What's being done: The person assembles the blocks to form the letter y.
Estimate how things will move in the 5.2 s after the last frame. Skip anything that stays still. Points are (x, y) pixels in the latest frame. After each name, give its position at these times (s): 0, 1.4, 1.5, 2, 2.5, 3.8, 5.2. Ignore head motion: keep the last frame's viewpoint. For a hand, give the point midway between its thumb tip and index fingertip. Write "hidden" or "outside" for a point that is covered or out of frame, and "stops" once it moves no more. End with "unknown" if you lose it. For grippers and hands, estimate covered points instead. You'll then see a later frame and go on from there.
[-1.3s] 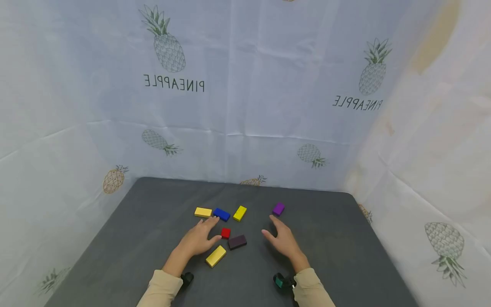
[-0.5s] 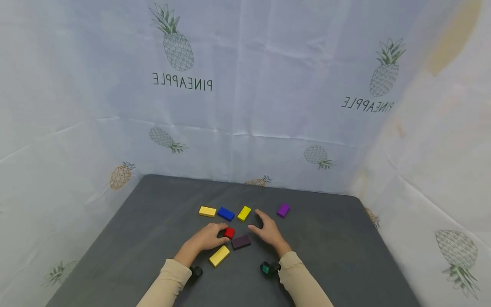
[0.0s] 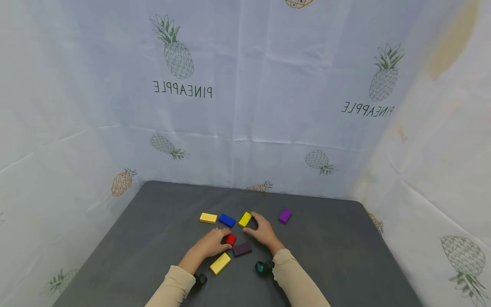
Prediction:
small red cube block: (231, 240) (230, 236) (230, 236) (233, 234) (247, 231) (267, 234) (273, 235)
bright yellow block: (245, 219) (247, 220) (248, 220) (253, 222) (266, 224) (278, 225) (278, 226)
left hand: (230, 243) (230, 239) (230, 238) (233, 237) (248, 234) (269, 236) (275, 237)
right hand: (247, 223) (249, 223) (249, 223) (255, 224) (268, 226) (281, 227) (279, 227)

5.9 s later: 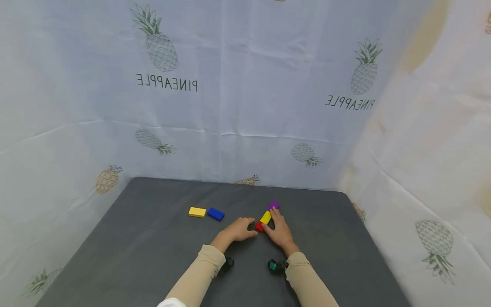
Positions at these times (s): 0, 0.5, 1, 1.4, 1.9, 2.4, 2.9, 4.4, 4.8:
blue block: (216, 214) (216, 214) (216, 214) (216, 214) (214, 213) (214, 213) (213, 214) (226, 206) (238, 207)
left hand: (256, 229) (234, 221) (216, 213) (213, 213) (211, 214) (210, 216) (209, 216) (224, 208) (236, 210)

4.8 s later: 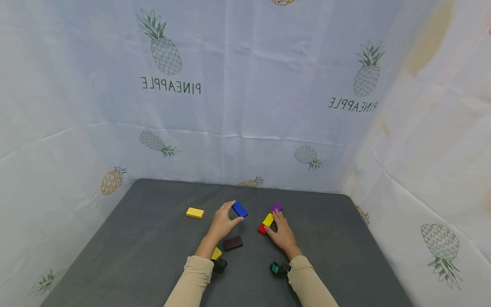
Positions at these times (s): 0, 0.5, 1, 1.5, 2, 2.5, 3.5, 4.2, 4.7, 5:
blue block: (240, 209) (250, 213) (252, 218) (254, 220) stops
left hand: (238, 211) (249, 215) (251, 219) (253, 221) (254, 223) (255, 225) (248, 223) (233, 223) (212, 222) (203, 221)

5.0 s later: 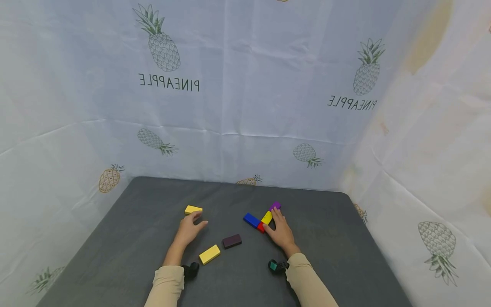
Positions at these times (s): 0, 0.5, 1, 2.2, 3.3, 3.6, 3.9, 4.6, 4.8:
pale yellow block: (193, 210) (194, 210) (195, 211) (194, 212) (194, 213) (200, 213) (208, 209) (232, 204) (236, 204)
left hand: (202, 219) (190, 213) (189, 215) (189, 214) (189, 215) (195, 215) (204, 211) (229, 205) (233, 205)

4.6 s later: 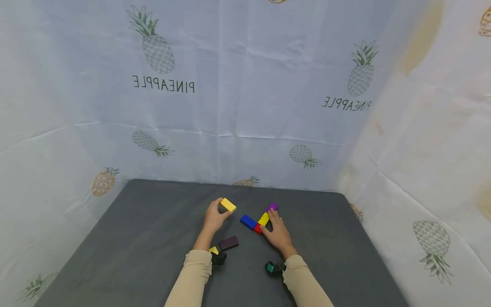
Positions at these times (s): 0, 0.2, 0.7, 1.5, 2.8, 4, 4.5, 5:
pale yellow block: (228, 206) (232, 206) (236, 209) stops
left hand: (226, 206) (229, 207) (233, 210) (236, 214) (229, 223) (235, 245) (230, 243) (228, 245)

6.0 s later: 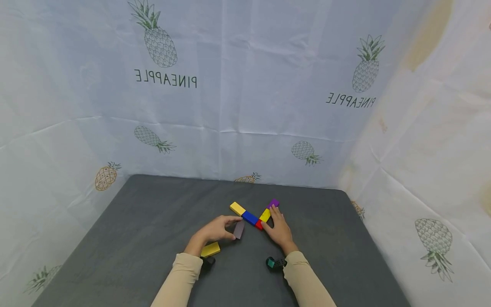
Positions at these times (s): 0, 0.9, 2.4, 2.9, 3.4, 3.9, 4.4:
dark brown block: (239, 229) (252, 238) stops
left hand: (239, 232) (251, 240) (253, 238) (247, 241) (232, 244) (222, 249) (212, 251)
right hand: (266, 217) (266, 216) (267, 217) (262, 223) (259, 227) stops

